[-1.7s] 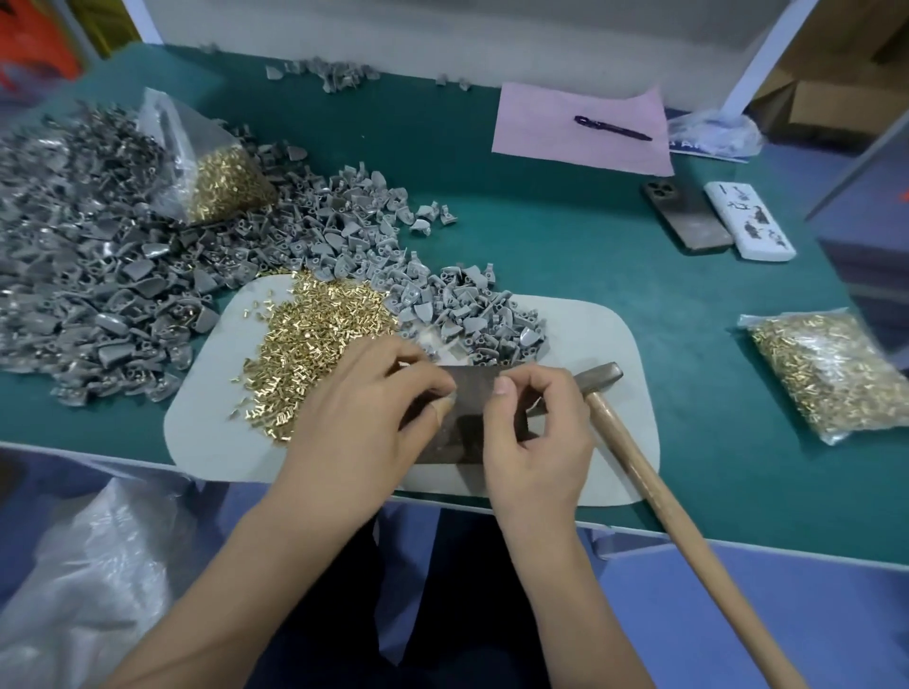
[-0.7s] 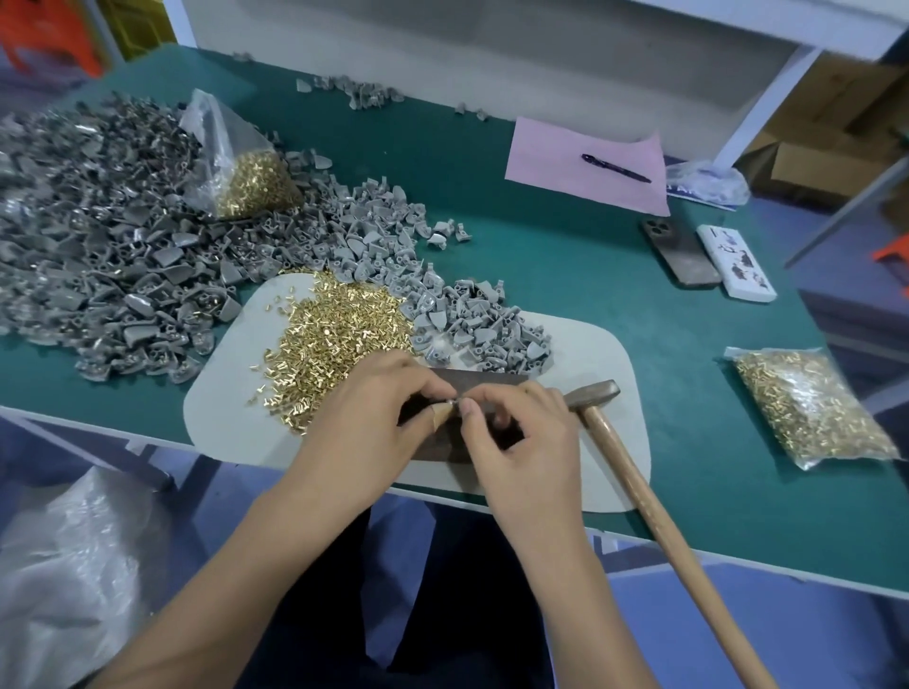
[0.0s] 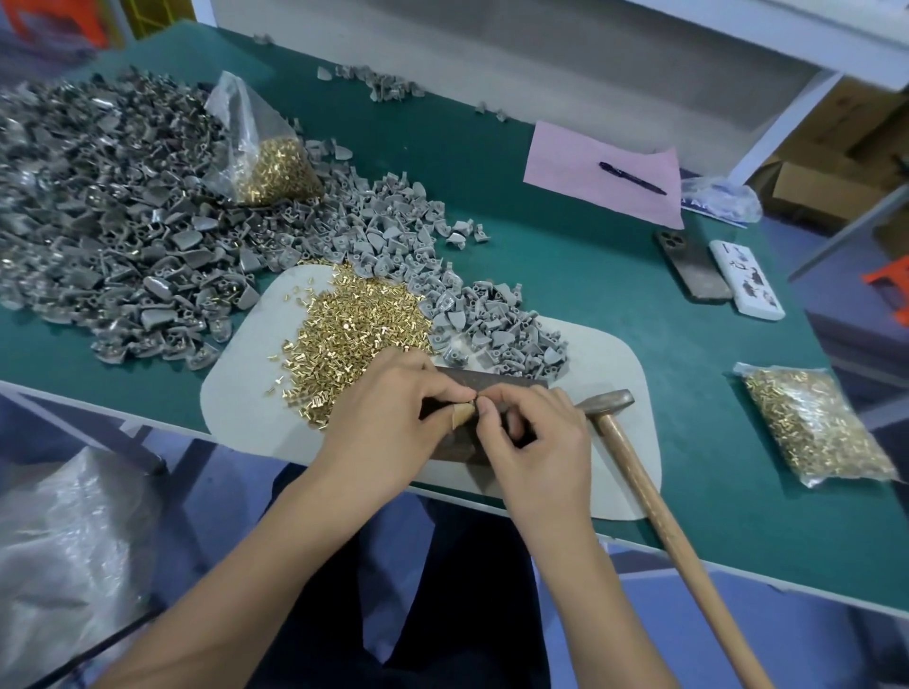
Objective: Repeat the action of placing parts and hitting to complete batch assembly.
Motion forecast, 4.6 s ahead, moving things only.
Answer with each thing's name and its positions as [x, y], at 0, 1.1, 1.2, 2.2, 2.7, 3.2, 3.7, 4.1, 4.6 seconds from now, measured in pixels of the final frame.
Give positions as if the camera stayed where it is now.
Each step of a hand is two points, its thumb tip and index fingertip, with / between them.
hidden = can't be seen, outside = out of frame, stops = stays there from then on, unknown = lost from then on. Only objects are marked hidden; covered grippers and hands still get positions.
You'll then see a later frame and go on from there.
wooden-handled hammer: [663, 523] [663, 523] [663, 523] [617, 438] [591, 397] [582, 378] [555, 404] [600, 425] [626, 486]
small gray plastic part: [474, 405] [478, 397] [477, 398] [500, 407] [500, 408] [500, 408] [496, 411] [496, 408] [392, 407]
left hand: [477, 403]/[475, 394] [469, 401]/[474, 394] [466, 402]/[471, 393] [490, 401]/[487, 397] [493, 400]/[488, 395] [494, 403]/[489, 395] [493, 401]/[487, 393] [487, 399]/[483, 397] [380, 419]/[380, 413]
right hand: [483, 404]/[478, 406] [493, 405]/[503, 421] [486, 396]/[487, 412] [603, 440]/[628, 438] [585, 402]/[573, 408] [588, 389]/[584, 362] [553, 413]/[555, 385] [620, 474]/[601, 409] [408, 411]/[406, 402]

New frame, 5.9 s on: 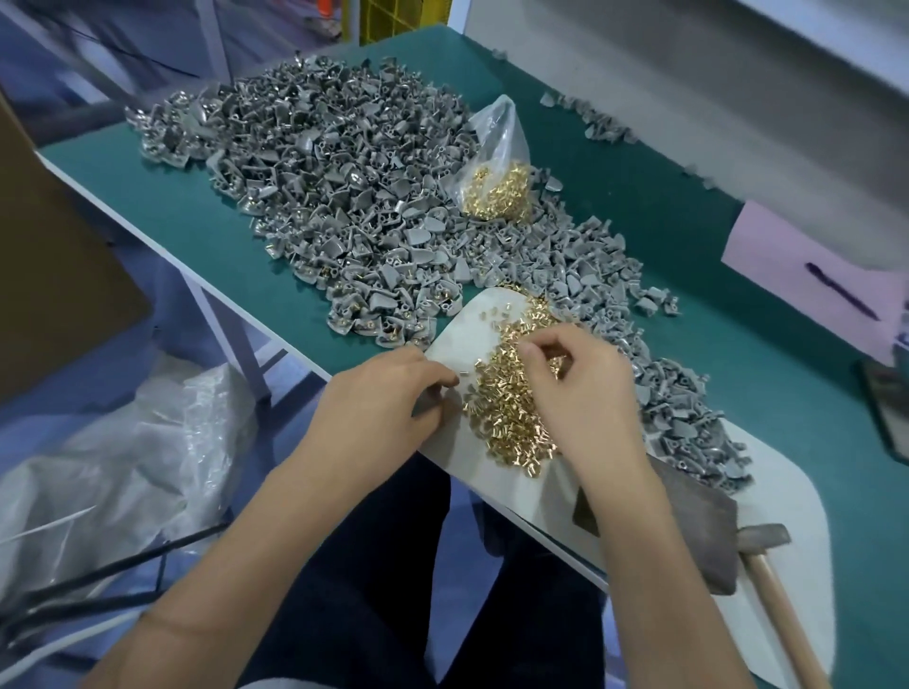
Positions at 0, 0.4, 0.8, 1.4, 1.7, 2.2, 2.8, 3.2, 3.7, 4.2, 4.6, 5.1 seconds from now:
small gray plastic part: hidden hidden hidden hidden hidden hidden hidden [732, 455] [672, 509] [675, 503] [671, 509] [663, 506]
left hand: [443, 393]/[460, 374] [448, 362]/[464, 360] [460, 367]/[461, 378] [556, 390]/[557, 396] [671, 457]/[678, 469] [712, 462]/[714, 457] [703, 471]/[713, 455] [738, 457]/[745, 446] [670, 499]/[693, 494] [679, 512]/[674, 495] [664, 499]/[670, 489] [660, 496]/[668, 486]
right hand: [526, 343]/[517, 341] [538, 389]/[532, 379] [542, 391]/[535, 385] [573, 405]/[569, 389] [684, 467]/[685, 456] [782, 534]/[783, 534] [775, 534]/[771, 531] [768, 531]/[766, 529] [757, 530]/[758, 530] [762, 533]/[773, 533] [701, 513]/[697, 486] [677, 504]/[664, 495]

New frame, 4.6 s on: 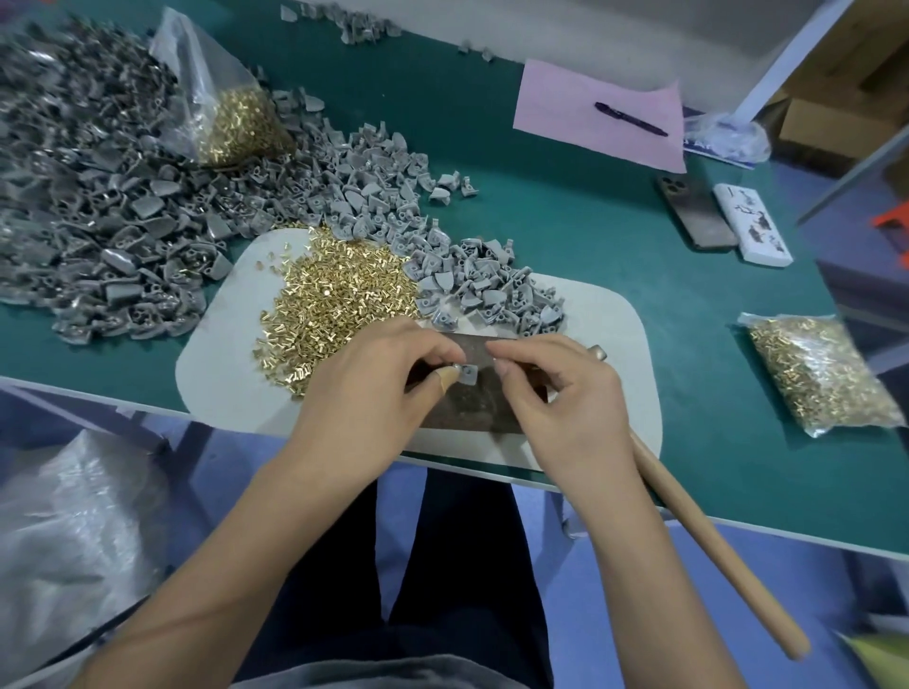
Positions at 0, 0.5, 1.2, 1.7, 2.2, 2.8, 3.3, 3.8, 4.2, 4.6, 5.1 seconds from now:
wooden-handled hammer: [679, 501] [679, 501] [679, 501] [679, 501] [679, 501] [679, 501] [679, 501] [679, 501] [738, 500] [576, 369] [589, 343]
small gray plastic part: [467, 374] [464, 374] [462, 372] [462, 373] [468, 376] [463, 373] [464, 375] [471, 375] [503, 382] stops
left hand: [457, 368]/[462, 356] [455, 367]/[460, 354] [463, 367]/[463, 358] [459, 369]/[462, 355] [461, 369]/[462, 358] [461, 369]/[462, 358] [456, 367]/[461, 359] [464, 369]/[461, 360] [496, 377]/[495, 368] [492, 373]/[491, 361] [494, 373]/[490, 360]
right hand: [504, 365]/[490, 343] [479, 367]/[464, 364] [487, 386]/[481, 382] [472, 370]/[462, 372] [489, 373]/[483, 379] [475, 368]/[467, 372] [479, 367]/[465, 371] [535, 347]/[525, 335] [620, 387]/[623, 386] [588, 369]/[564, 364] [598, 356]/[581, 333]

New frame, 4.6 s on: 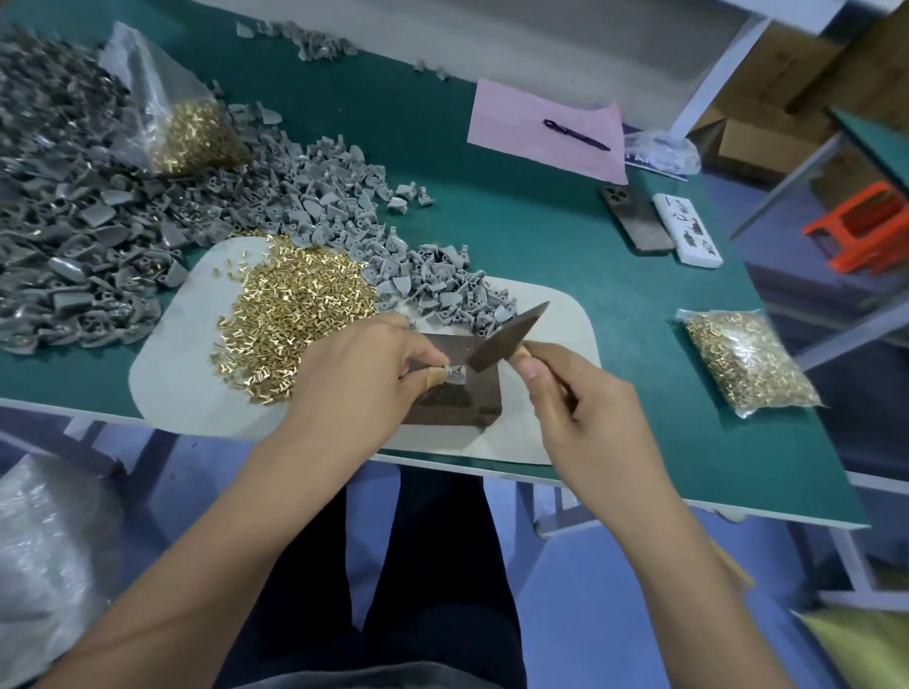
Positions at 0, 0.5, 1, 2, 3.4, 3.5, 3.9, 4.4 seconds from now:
wooden-handled hammer: [520, 357] [526, 330] [511, 353] [576, 350] [618, 466] stops
small gray plastic part: [456, 375] [455, 374] [455, 374] [455, 375] [143, 350] [142, 344] hidden hidden
left hand: [447, 367]/[446, 357] [448, 367]/[445, 356] [446, 369]/[444, 360] [447, 367]/[445, 358] [134, 360]/[124, 363] [128, 354]/[119, 358] [105, 332]/[97, 345] [306, 337]/[306, 341]
right hand: [531, 358]/[512, 355] [537, 343]/[525, 324] [526, 362]/[512, 346] [585, 365]/[577, 343] [194, 338]/[191, 345] [187, 342]/[191, 349] [198, 337]/[217, 342] [396, 312]/[387, 303]

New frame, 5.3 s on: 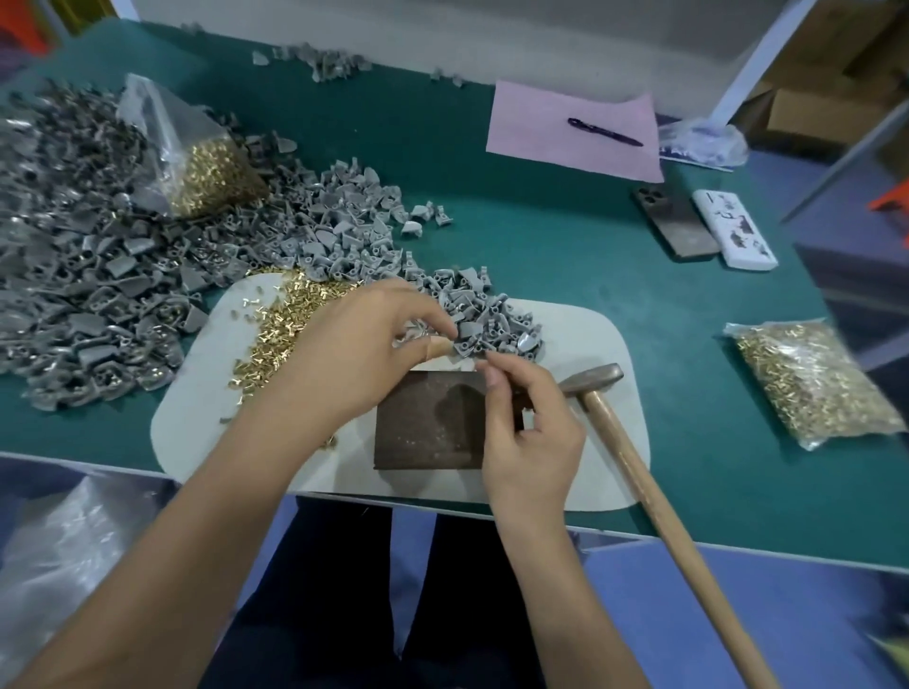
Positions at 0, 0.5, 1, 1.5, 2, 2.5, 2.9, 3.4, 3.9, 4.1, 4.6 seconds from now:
left hand: [452, 344]/[452, 335] [443, 413]/[446, 396] [440, 410]/[457, 391] [425, 394]/[425, 375] [424, 412]/[430, 398] [427, 411]/[430, 400] [426, 411]/[430, 399] [427, 414]/[429, 396] [428, 407]/[429, 396] [430, 408]/[428, 396] [423, 413]/[428, 396]
right hand: [499, 374]/[492, 357] [502, 371]/[495, 357] [493, 372]/[488, 360] [499, 381]/[493, 362] [438, 408]/[432, 403] [441, 401]/[434, 404] [438, 402]/[433, 400] [441, 394]/[441, 396] [447, 406]/[439, 406] [447, 403]/[444, 403] [449, 410]/[452, 411]

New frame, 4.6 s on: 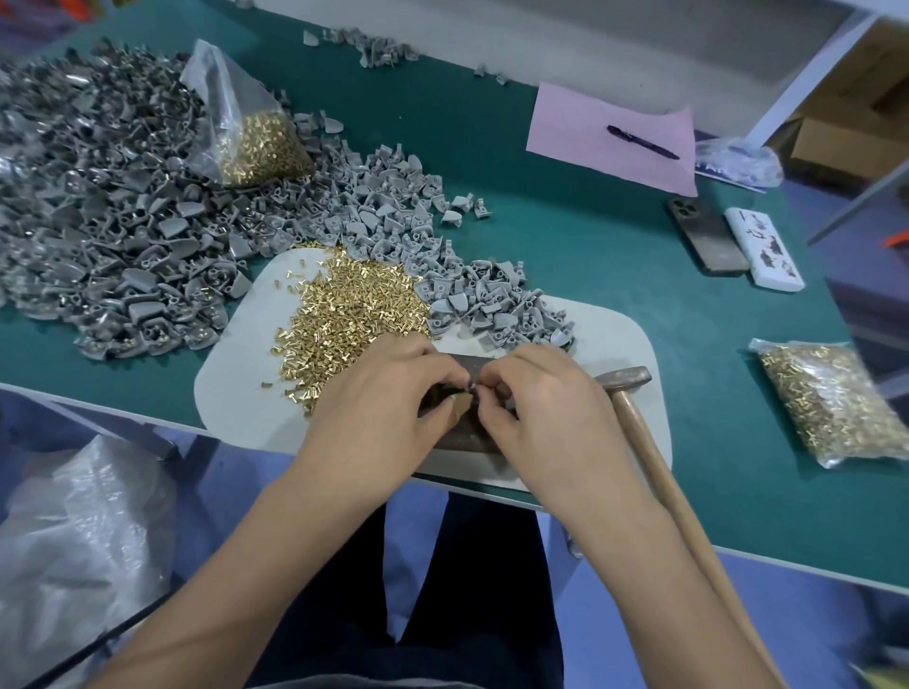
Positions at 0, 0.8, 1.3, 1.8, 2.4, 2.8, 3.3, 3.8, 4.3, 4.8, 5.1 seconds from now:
wooden-handled hammer: [679, 509] [679, 509] [679, 509] [633, 422] [569, 392] [542, 382] [560, 367] [590, 378] [584, 458] stops
small gray plastic part: [473, 391] [468, 386] [469, 390] [494, 388] [493, 388] [493, 392] [493, 389] [495, 388] [481, 383] [276, 383] [201, 377]
left hand: [462, 395]/[468, 378] [456, 390]/[464, 378] [466, 389]/[469, 377] [486, 383]/[483, 380] [488, 383]/[483, 373] [485, 387]/[484, 372] [484, 383]/[484, 373] [488, 380]/[487, 370] [467, 385]/[466, 383] [265, 397]/[262, 391] [193, 388]/[188, 391]
right hand: [486, 395]/[489, 395] [483, 388]/[490, 408] [486, 390]/[480, 399] [622, 425]/[637, 403] [577, 401]/[569, 425] [550, 389]/[543, 399] [564, 383]/[552, 370] [597, 396]/[585, 376] [570, 385]/[559, 369] [300, 378]/[294, 370] [261, 388]/[261, 387]

